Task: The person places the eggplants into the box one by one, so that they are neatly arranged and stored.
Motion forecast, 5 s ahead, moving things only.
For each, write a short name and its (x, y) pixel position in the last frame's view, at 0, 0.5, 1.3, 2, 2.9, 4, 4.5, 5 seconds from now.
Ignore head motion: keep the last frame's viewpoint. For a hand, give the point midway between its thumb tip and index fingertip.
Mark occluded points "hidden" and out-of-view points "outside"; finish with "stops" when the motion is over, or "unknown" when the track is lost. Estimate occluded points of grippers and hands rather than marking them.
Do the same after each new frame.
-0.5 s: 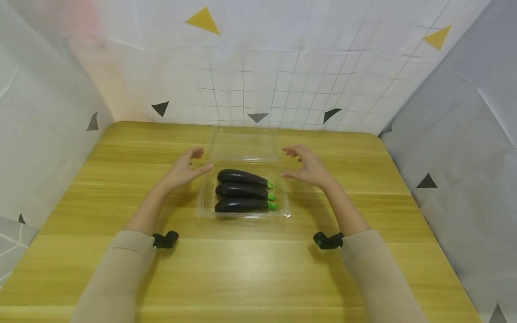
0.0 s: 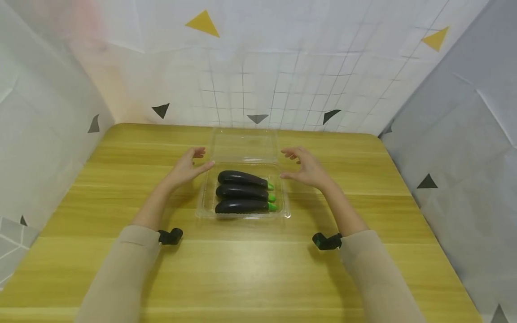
clear plastic hinged box lid: (245, 145) (245, 145) (244, 146) (245, 134) (247, 138) stops
left hand: (214, 156) (215, 155) (215, 154) (214, 154) (212, 158) (210, 149) (210, 148) (208, 139)
right hand: (286, 164) (286, 163) (285, 163) (288, 163) (290, 150) (293, 150) stops

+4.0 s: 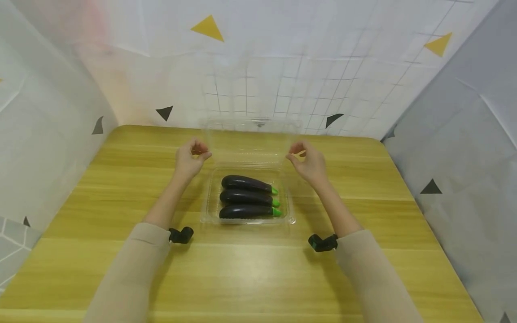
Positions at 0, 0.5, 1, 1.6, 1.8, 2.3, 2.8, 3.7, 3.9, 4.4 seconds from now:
left hand: (213, 152) (213, 150) (211, 142) (210, 140) (210, 141) (211, 141) (210, 141) (209, 139) (209, 139) (207, 144)
right hand: (295, 153) (296, 153) (297, 153) (298, 150) (298, 150) (300, 148) (302, 145) (302, 147) (304, 145) (305, 149)

